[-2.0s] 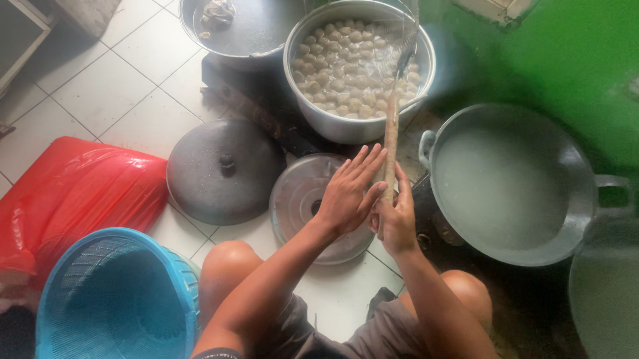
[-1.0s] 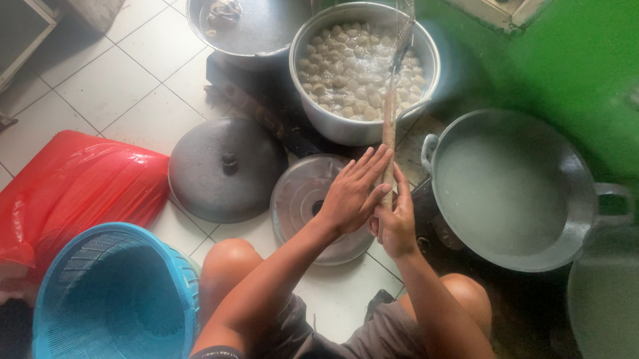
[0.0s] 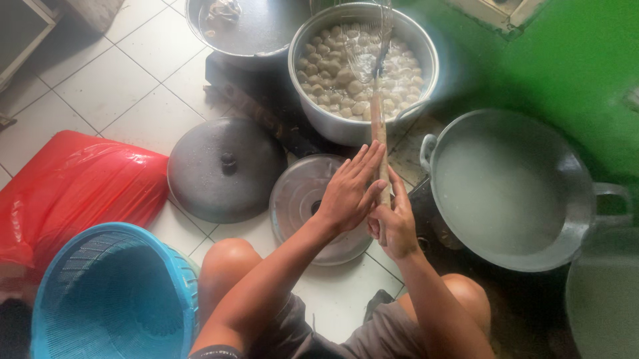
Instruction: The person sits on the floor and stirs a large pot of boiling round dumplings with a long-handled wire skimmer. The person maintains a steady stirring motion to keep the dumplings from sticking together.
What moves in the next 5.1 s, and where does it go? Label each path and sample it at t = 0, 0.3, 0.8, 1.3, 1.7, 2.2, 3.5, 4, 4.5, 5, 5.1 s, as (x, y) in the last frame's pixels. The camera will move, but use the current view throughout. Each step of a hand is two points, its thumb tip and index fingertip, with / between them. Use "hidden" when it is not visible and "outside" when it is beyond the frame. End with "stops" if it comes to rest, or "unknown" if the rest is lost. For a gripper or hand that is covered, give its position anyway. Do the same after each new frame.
wire skimmer with wooden handle: (376, 103) (397, 105) (381, 107) (380, 103) (391, 109) (381, 107) (377, 106) (386, 99) (385, 111) (366, 106) (367, 105)
left hand: (385, 182)/(381, 145) (387, 186)/(388, 155) (385, 182)/(383, 150) (383, 181)/(380, 146) (385, 184)/(386, 156) (384, 186)/(385, 152) (380, 178)/(384, 157) (379, 176)/(381, 152) (385, 182)/(384, 156) (376, 169)/(371, 139) (376, 168)/(371, 139)
right hand: (375, 209)/(387, 167) (378, 189)/(391, 164) (377, 207)/(387, 168) (372, 209)/(385, 167) (377, 189)/(387, 166) (378, 210)/(388, 168) (375, 209)/(382, 165) (372, 199)/(386, 164) (374, 194)/(384, 165) (365, 212)/(377, 172) (364, 212)/(377, 171)

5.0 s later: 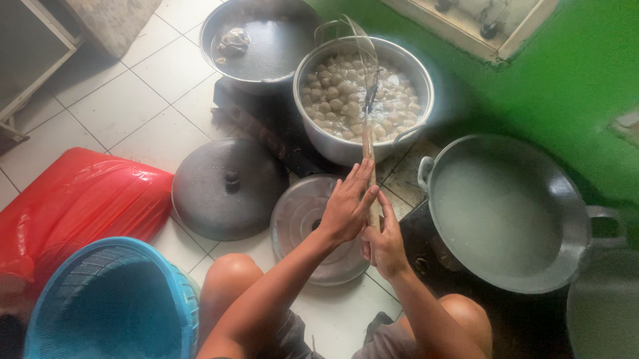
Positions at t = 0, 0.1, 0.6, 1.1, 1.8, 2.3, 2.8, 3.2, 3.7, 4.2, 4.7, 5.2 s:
wire skimmer with wooden handle: (366, 130) (367, 128) (393, 132) (382, 132) (363, 128) (391, 132) (377, 128) (381, 126) (385, 133) (374, 123) (392, 133) (377, 123)
left hand: (376, 189)/(371, 161) (376, 188)/(371, 160) (383, 199)/(383, 178) (384, 196)/(378, 167) (381, 192)/(377, 160) (387, 200)/(387, 173) (385, 197)/(382, 165) (384, 198)/(381, 164) (387, 203)/(385, 175) (381, 196)/(377, 161) (388, 203)/(388, 176) (384, 197)/(381, 165)
right hand: (365, 231)/(377, 192) (364, 231)/(377, 191) (376, 213)/(390, 184) (380, 226)/(387, 188) (369, 238)/(378, 196) (375, 225)/(388, 189) (378, 233)/(385, 191) (373, 232)/(384, 190) (376, 225)/(386, 189) (375, 235)/(385, 190) (378, 222)/(389, 189) (375, 231)/(385, 188)

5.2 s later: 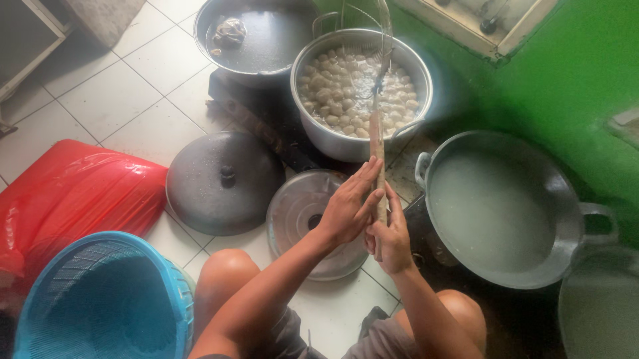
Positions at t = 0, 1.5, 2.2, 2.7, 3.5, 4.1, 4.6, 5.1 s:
wire skimmer with wooden handle: (375, 118) (399, 122) (387, 126) (376, 120) (387, 124) (392, 120) (386, 125) (377, 121)
left hand: (381, 193)/(379, 160) (381, 197)/(387, 173) (386, 201)/(389, 177) (382, 196)/(383, 167) (384, 199)/(387, 174) (384, 198)/(386, 171) (383, 197)/(385, 173) (380, 193)/(379, 163)
right hand: (372, 227)/(382, 184) (375, 214)/(393, 179) (378, 214)/(388, 179) (370, 218)/(381, 180) (380, 213)/(388, 178) (376, 208)/(388, 177) (376, 205)/(384, 177) (372, 220)/(380, 180)

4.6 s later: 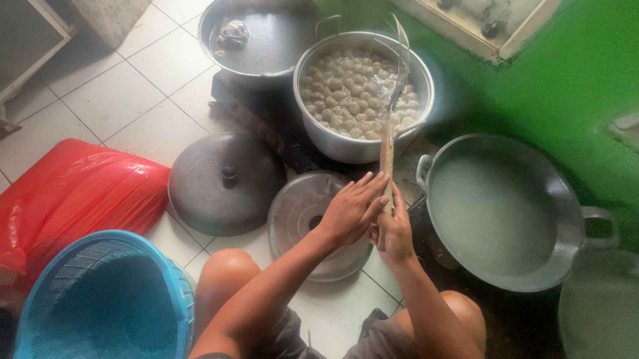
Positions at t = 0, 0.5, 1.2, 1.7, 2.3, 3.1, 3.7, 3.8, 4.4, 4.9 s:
right hand: (378, 207)/(386, 179) (373, 221)/(381, 181) (378, 222)/(385, 182) stops

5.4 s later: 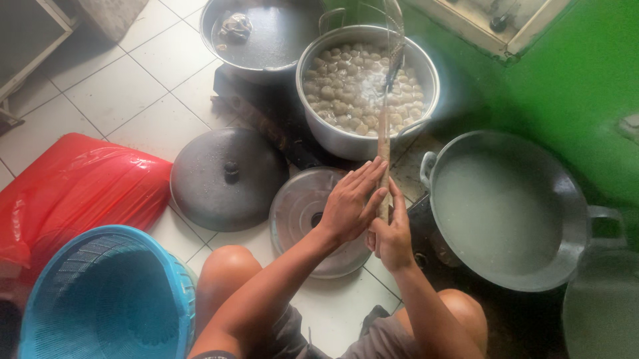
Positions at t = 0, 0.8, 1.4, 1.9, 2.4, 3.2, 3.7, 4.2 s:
wire skimmer with wooden handle: (384, 116) (388, 121) (397, 119) (389, 125) (390, 115) (382, 122) (379, 118) (393, 125)

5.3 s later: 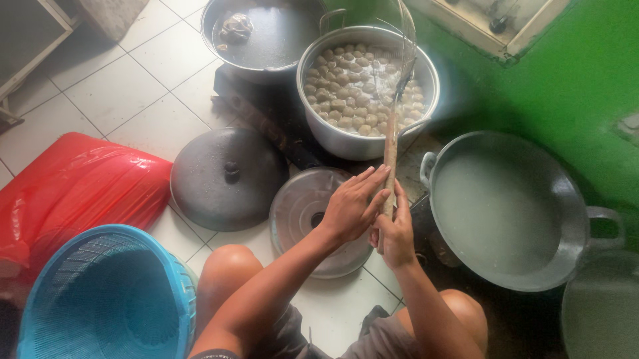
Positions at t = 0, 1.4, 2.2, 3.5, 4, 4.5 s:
wire skimmer with wooden handle: (392, 120) (406, 123) (383, 120) (414, 105) (414, 129) (405, 134)
left hand: (386, 192)/(387, 167) (388, 197)/(392, 175) (387, 197)/(388, 169) (416, 207)/(423, 179) (406, 213)/(426, 177) (402, 190)/(433, 176)
right hand: (377, 213)/(389, 178) (379, 211)/(399, 176) (380, 219)/(387, 176) (430, 220)/(417, 180) (418, 237)/(417, 198) (395, 228)/(402, 201)

